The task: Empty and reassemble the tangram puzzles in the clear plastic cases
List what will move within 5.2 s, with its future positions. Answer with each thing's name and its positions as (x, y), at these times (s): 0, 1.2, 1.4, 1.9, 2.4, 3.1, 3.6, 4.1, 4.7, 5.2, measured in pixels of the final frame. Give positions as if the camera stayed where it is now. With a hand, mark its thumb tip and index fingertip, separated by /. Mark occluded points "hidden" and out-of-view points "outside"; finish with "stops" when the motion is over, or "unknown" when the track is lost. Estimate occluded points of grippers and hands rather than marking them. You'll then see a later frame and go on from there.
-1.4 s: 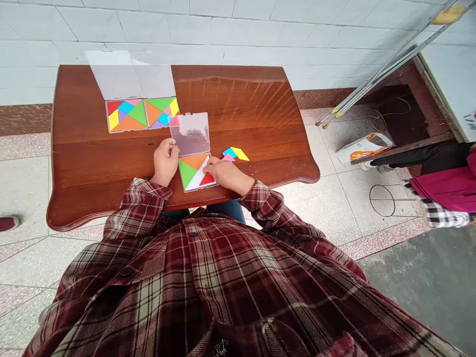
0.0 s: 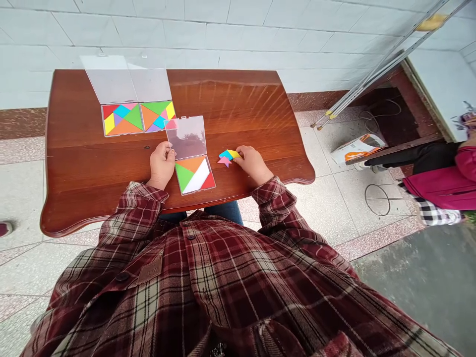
yellow parallelogram piece: (235, 155) (209, 167) (208, 167) (209, 160) (207, 162) (204, 166) stops
right hand: (236, 159)/(235, 155) (210, 169)/(209, 163) (209, 168)/(209, 165) (213, 166)/(210, 160) (211, 167)/(207, 159) (203, 172)/(204, 161) (204, 169)/(208, 159) (230, 157)/(230, 152) (230, 165)/(230, 161) (223, 159)/(227, 149)

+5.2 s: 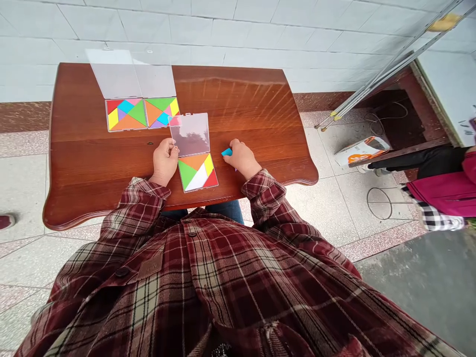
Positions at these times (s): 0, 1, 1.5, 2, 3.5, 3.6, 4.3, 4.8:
blue square piece: (227, 152) (196, 179) stops
small pink triangle piece: (235, 160) (238, 163) (237, 162) (236, 161) hidden hidden (203, 169) (203, 169)
right hand: (226, 157)/(230, 147) (197, 184)/(196, 171) (231, 158)/(233, 144) (236, 165)/(239, 159) (203, 168)/(200, 168) (202, 168)/(200, 169) (205, 172)/(202, 170) (209, 175)/(205, 171)

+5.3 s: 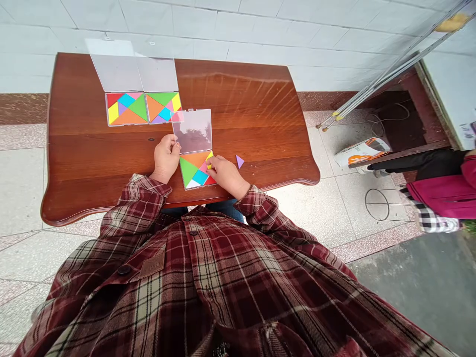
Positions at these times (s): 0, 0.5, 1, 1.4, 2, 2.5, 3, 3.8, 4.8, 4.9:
clear plastic tangram case: (196, 154) (196, 153) (196, 153) (197, 153) (198, 153) (197, 153) (197, 153) (195, 153) (211, 121) (212, 111)
small purple triangle piece: (239, 161) (239, 161) (239, 158) (209, 170) (191, 186) (192, 186) (190, 116) stops
right hand: (210, 170)/(206, 166) (241, 160)/(242, 156) (239, 162)/(239, 161) (208, 173)/(205, 175) (195, 182)/(192, 183) (197, 182)/(194, 185) (222, 168)/(217, 170) (218, 174)/(215, 174) (224, 116)/(223, 118) (224, 106)/(223, 108)

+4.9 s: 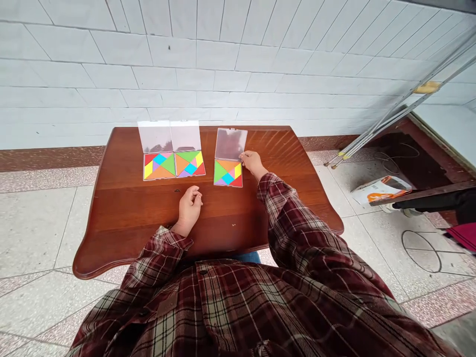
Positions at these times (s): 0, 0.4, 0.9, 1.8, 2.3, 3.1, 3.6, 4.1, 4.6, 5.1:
clear plastic tangram case: (229, 161) (218, 151) stops
clear plastic tangram case: (187, 152) (187, 152) (187, 152) (188, 156) (207, 199) (214, 203) stops
clear plastic tangram case: (158, 153) (158, 153) (158, 153) (158, 153) (158, 153) (186, 149) (189, 149) stops
left hand: (199, 196)/(198, 189) (200, 199)/(201, 193) (201, 199)/(202, 194) (196, 194)/(196, 192) (136, 174)/(135, 170) (170, 161)/(174, 162) (174, 161)/(178, 161) (173, 160)/(177, 160) (199, 191)/(197, 192) (199, 195)/(200, 197)
right hand: (240, 157)/(239, 159) (228, 144)/(226, 147) (226, 144)/(225, 147) (197, 180)/(195, 179) (217, 231)/(215, 232) (247, 191)/(245, 194) (244, 178)/(242, 179) (232, 164)/(228, 161) (236, 201)/(231, 199) (235, 211)/(228, 208)

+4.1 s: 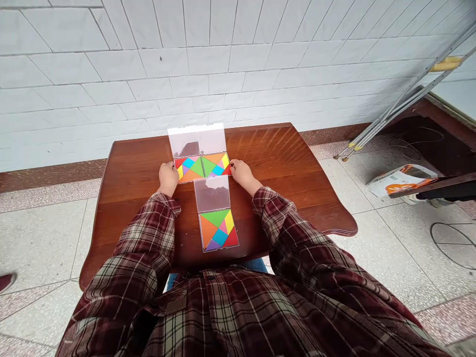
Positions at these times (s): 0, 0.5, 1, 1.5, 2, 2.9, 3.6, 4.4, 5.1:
blue square piece: (219, 237) (219, 237) (219, 237) (226, 227) (225, 227) (252, 204) stops
small pink triangle piece: (223, 227) (223, 227) (223, 227) (223, 227) (223, 227) (225, 217) (232, 203) (249, 201) (249, 201)
large green triangle piece: (216, 217) (216, 217) (216, 217) (216, 217) (216, 217) (216, 217) (216, 217) (216, 213) (264, 213)
left hand: (173, 169)/(177, 168) (200, 198)/(198, 199) (200, 203)/(201, 204) (194, 199)/(195, 202) (193, 200)/(194, 204) (195, 198)/(196, 202) stops
right hand: (233, 167)/(229, 165) (239, 206)/(234, 204) (238, 216)/(231, 213) (228, 224)/(225, 214) (226, 227)/(225, 218) (223, 218)/(225, 208) (236, 201)/(232, 204) (220, 200)/(216, 200) (241, 199)/(241, 191)

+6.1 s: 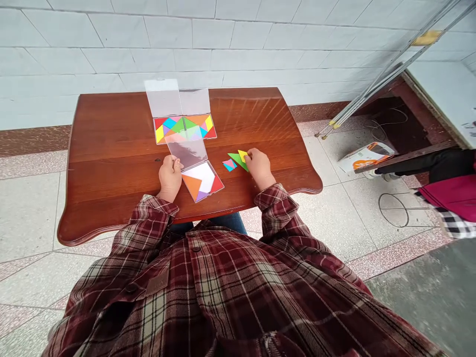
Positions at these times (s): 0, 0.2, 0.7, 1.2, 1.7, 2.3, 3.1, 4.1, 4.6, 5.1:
red triangle piece: (217, 184) (217, 184) (214, 189) (215, 185) (242, 156) stops
large orange triangle piece: (193, 185) (193, 185) (193, 185) (193, 185) (193, 185) (194, 186) (241, 161) stops
small purple triangle piece: (201, 196) (201, 196) (201, 196) (201, 196) (201, 196) (201, 196) (201, 196) (211, 179) (226, 169) (227, 171)
left hand: (177, 161)/(178, 164) (177, 161)/(178, 164) (177, 161)/(178, 163) (177, 161)/(179, 165) (177, 161)/(178, 164) (177, 161)/(178, 164) (176, 160)/(178, 163) (177, 161)/(178, 164) (176, 161)/(178, 164) (169, 172)/(169, 167)
right hand: (247, 156)/(246, 157) (243, 159)/(243, 158) (219, 184)/(212, 184) (219, 181)/(216, 183) (246, 156)/(245, 156) (195, 192)/(198, 179) (246, 156)/(249, 160) (210, 181)/(208, 183) (225, 172)/(221, 167) (210, 188)/(205, 189)

